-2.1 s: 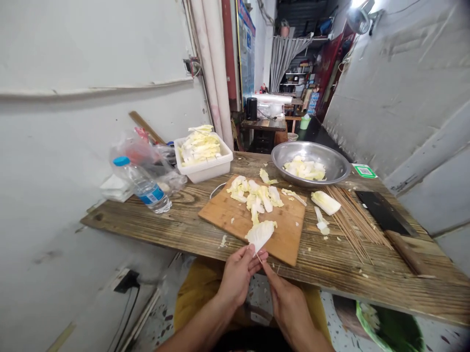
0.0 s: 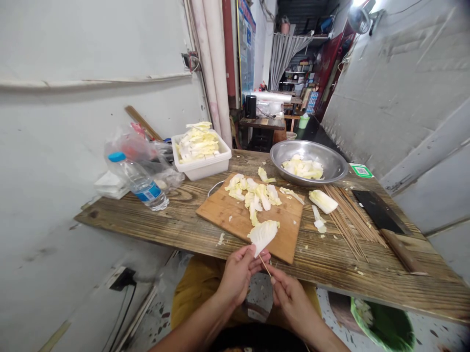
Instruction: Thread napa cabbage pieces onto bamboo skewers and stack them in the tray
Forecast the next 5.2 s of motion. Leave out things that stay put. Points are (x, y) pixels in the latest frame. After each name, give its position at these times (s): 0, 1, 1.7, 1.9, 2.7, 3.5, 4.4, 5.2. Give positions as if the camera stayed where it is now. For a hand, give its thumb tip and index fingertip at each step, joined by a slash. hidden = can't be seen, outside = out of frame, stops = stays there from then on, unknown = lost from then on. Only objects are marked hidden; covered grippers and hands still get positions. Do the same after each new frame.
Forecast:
bamboo skewer: (268, 271) (271, 265) (278, 264) (282, 265) (283, 260) (283, 265) (276, 266) (274, 266)
broad cabbage leaf: (263, 236) (269, 237) (280, 240) (287, 242) (292, 242) (292, 251) (285, 254) (284, 256)
narrow yellow-tipped cabbage piece: (263, 198) (263, 198) (263, 198) (263, 198) (265, 197) (267, 236) stops
left hand: (258, 244)/(260, 248) (265, 246)/(268, 250) (281, 254)/(284, 259) (285, 252)/(291, 263) (267, 206)/(272, 208) (256, 235)/(260, 235) (261, 240)/(262, 240) (257, 239)/(260, 241)
right hand: (269, 277)/(259, 264) (272, 268)/(265, 278) (280, 267)/(275, 281) (284, 264)/(277, 273) (287, 259)/(279, 265) (293, 278)/(285, 275) (286, 283)/(275, 274) (283, 284)/(273, 277)

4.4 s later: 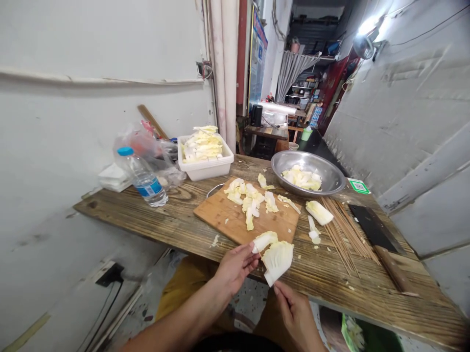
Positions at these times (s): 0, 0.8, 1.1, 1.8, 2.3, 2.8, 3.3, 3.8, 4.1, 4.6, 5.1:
broad cabbage leaf: (278, 261) (276, 263) (276, 263) (276, 264) (277, 262) (277, 262) (279, 260) (278, 254) (277, 255) (277, 256) (278, 250)
left hand: (254, 245)/(256, 245) (251, 243)/(253, 245) (251, 244)/(253, 246) (251, 244)/(253, 246) (260, 245)/(259, 249) (256, 243)/(256, 246) (262, 246)/(261, 249) (258, 242)/(259, 245) (257, 240)/(258, 241) (263, 244)/(263, 248) (266, 246)/(265, 248)
right hand: (275, 290)/(266, 280) (273, 291)/(263, 284) (273, 292)/(263, 283) (274, 292)/(263, 283) (274, 288)/(264, 282) (274, 289)/(264, 284) (277, 285)/(267, 284) (275, 276)/(266, 282) (272, 278)/(266, 288) (271, 278)/(266, 290) (272, 270)/(264, 276)

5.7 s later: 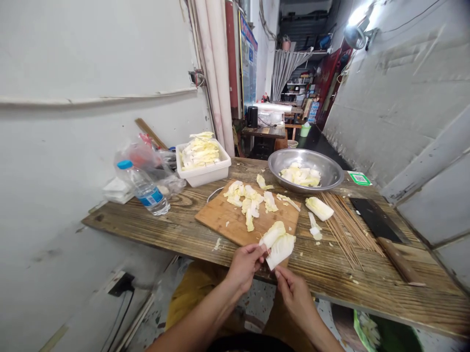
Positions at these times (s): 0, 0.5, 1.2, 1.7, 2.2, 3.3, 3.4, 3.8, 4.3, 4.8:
bamboo skewer: (273, 269) hidden hidden hidden (289, 284) (259, 277) (259, 277) (266, 272) (269, 287) (266, 280)
broad cabbage leaf: (281, 250) (278, 261) (273, 279) (275, 269) (276, 258) (266, 249) (266, 249) (270, 243) (274, 245) (274, 243)
narrow yellow-tipped cabbage piece: (272, 235) (273, 244) (274, 259) (276, 250) (260, 256) (259, 237) (259, 236) (261, 233) (265, 230) (268, 226)
left hand: (269, 246)/(268, 253) (256, 234)/(256, 225) (277, 263)/(276, 261) (278, 258)/(278, 244) (259, 252)/(271, 249) (254, 240)/(256, 244) (254, 242)/(257, 245) (257, 246)/(258, 244) (264, 246)/(261, 247) (264, 236)/(265, 234)

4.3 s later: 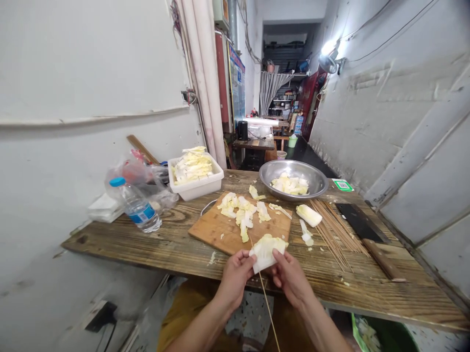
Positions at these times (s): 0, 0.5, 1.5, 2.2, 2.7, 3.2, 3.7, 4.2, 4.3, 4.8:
bamboo skewer: (265, 295) (262, 288) hidden (267, 294) (264, 288) (274, 300) (267, 282) (264, 284) (267, 284) (262, 288)
broad cabbage leaf: (268, 252) (268, 250) (273, 258) (276, 257) (274, 261) (267, 255) (273, 248) (273, 253) (277, 255) (269, 261)
narrow yellow-tipped cabbage piece: (259, 239) (262, 234) (265, 239) (265, 238) (273, 242) (263, 238) (268, 234) (266, 239) (268, 239) (264, 244)
left hand: (259, 255)/(256, 256) (258, 244)/(259, 243) (259, 250)/(259, 246) (261, 247)/(260, 245) (265, 252)/(263, 246) (260, 243)/(258, 243) (256, 245)/(258, 240) (261, 255)/(268, 257) (264, 257)/(272, 262) (260, 242)/(263, 246)
right hand: (272, 251)/(269, 255) (267, 248)/(268, 243) (273, 250)/(273, 248) (268, 249)/(272, 242) (271, 250)/(271, 249) (281, 270)/(279, 256) (267, 293)/(258, 297) (264, 300)/(254, 298) (267, 297)/(257, 298) (264, 305)/(256, 309)

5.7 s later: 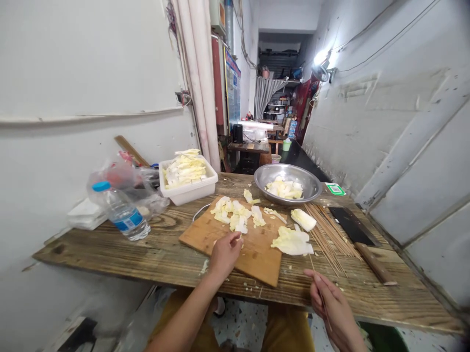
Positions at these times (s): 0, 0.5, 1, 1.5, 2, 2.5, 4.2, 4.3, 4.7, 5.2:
bamboo skewer: (316, 276) (322, 286) (320, 271) (318, 277) (295, 279) (287, 279) (302, 283) (301, 283) (299, 286) (295, 261)
broad cabbage leaf: (293, 244) (296, 247) (304, 246) (294, 253) (273, 268) (269, 275) (285, 278) (284, 278) (283, 279) (281, 244)
narrow yellow-tipped cabbage piece: (293, 234) (294, 236) (302, 235) (292, 241) (270, 254) (264, 262) (280, 260) (279, 259) (280, 262) (279, 230)
slender cabbage strip: hidden (240, 226) (243, 226) (246, 225) (246, 236) (243, 258) (236, 235) stops
ruffled yellow cabbage piece: hidden hidden hidden hidden hidden (248, 209) (248, 209) (248, 209) (245, 204) (234, 234)
left hand: (240, 239)/(241, 233) (233, 227)/(235, 224) (244, 225)/(244, 224) (261, 226)/(259, 230) (257, 212)/(253, 219) (255, 243)/(253, 239) unknown
right hand: (313, 274)/(304, 272) (314, 263)/(314, 262) (320, 271)/(315, 256) (316, 281)/(307, 265) (300, 288)/(288, 272) (295, 293)/(282, 275) (317, 315)/(311, 284) (315, 315)/(307, 284) (310, 313)/(300, 283) (302, 281)/(294, 257)

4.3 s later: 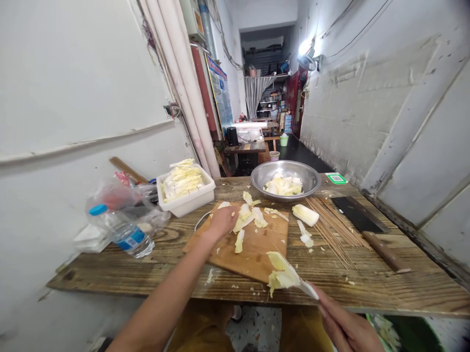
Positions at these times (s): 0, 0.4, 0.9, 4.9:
bamboo skewer: (304, 285) (304, 287) (297, 261) hidden
broad cabbage leaf: (286, 281) (287, 282) (282, 245) hidden
narrow yellow-tipped cabbage piece: (280, 262) (282, 264) (278, 231) hidden
ruffled yellow cabbage piece: (245, 212) (240, 209) (224, 243) outside
right hand: (322, 317)/(310, 285) (318, 315)/(304, 285) (306, 282)/(296, 257) unknown

